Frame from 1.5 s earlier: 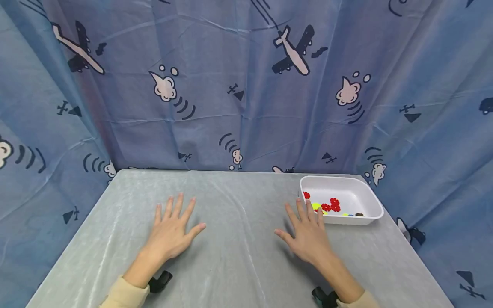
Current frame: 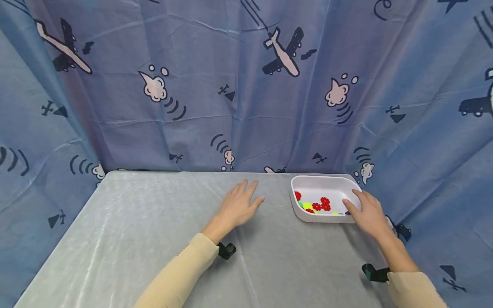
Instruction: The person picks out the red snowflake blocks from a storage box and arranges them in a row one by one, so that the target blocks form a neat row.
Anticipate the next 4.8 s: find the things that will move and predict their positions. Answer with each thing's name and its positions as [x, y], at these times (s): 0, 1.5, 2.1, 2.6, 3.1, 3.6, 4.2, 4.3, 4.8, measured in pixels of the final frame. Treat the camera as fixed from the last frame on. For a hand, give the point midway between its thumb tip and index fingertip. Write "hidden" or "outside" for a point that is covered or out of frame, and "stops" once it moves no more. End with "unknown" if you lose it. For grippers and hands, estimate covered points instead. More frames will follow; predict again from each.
white plastic storage box: [327, 198] [330, 199] [310, 196] [282, 193] [249, 197] [226, 209] [221, 220] stops
left hand: [268, 188] [308, 195] [288, 190] [258, 188] [222, 195] [197, 208] [192, 217] stops
right hand: [356, 195] [371, 201] [352, 199] [325, 194] [292, 200] [271, 213] [266, 224] [266, 224] [268, 205]

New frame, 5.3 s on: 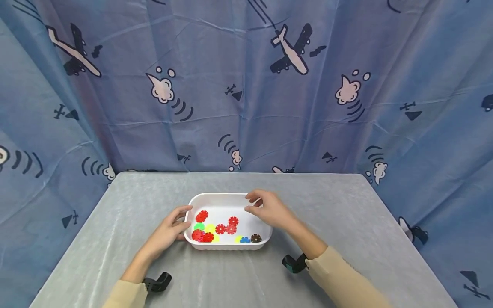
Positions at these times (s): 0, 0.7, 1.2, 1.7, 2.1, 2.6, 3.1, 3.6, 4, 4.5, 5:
red snowflake block: [233, 222] [232, 221] [232, 222] [234, 218] [232, 218] [238, 215] [258, 204] [277, 193] [276, 199] stops
right hand: [253, 203] [240, 216] [240, 221] [240, 219] [239, 219] [248, 215] [267, 205] [285, 193] [284, 198] [284, 200] [279, 189]

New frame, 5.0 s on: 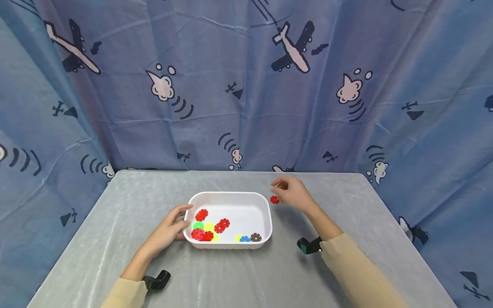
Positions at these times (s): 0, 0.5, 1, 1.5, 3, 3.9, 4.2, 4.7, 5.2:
red snowflake block: [224, 223] [224, 223] [224, 223] [225, 223] [229, 217] [266, 195] [278, 189] [285, 195] [285, 199]
right hand: [279, 188] [256, 196] [235, 212] [233, 222] [239, 216] [277, 194] [289, 188] [295, 193] [294, 196]

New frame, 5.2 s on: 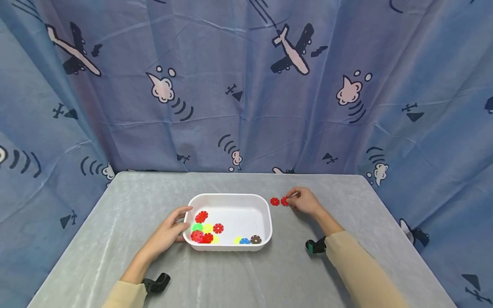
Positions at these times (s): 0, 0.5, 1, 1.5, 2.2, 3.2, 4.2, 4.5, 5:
red snowflake block: [218, 228] [218, 228] [218, 228] [218, 228] [218, 228] [218, 228] [220, 223] [222, 220] [240, 209]
right hand: [295, 198] [296, 194] [292, 184] [271, 188] [234, 212] [227, 228] [229, 222] [232, 219] [250, 208]

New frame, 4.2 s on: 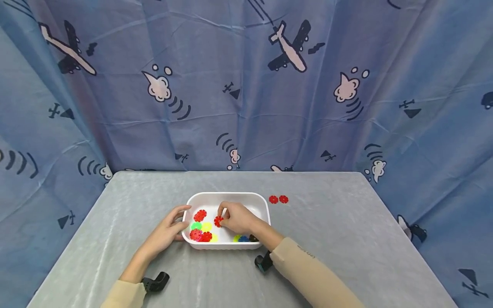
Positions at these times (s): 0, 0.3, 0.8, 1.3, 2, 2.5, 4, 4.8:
red snowflake block: [219, 222] [220, 219] [238, 207] [272, 195] [293, 198] stops
right hand: [228, 221] [230, 218] [249, 206] [283, 193] [302, 196] [304, 197] [245, 206] [215, 233]

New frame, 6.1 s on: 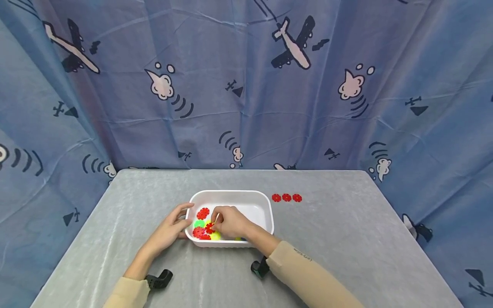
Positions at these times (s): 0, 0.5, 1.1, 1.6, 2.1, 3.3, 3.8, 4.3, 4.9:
red snowflake block: [210, 228] [218, 222] [240, 207] [266, 199] [290, 187] [308, 198] stops
right hand: [221, 226] [229, 221] [251, 206] [277, 196] [301, 184] [318, 195] [318, 179] [300, 173] [253, 192]

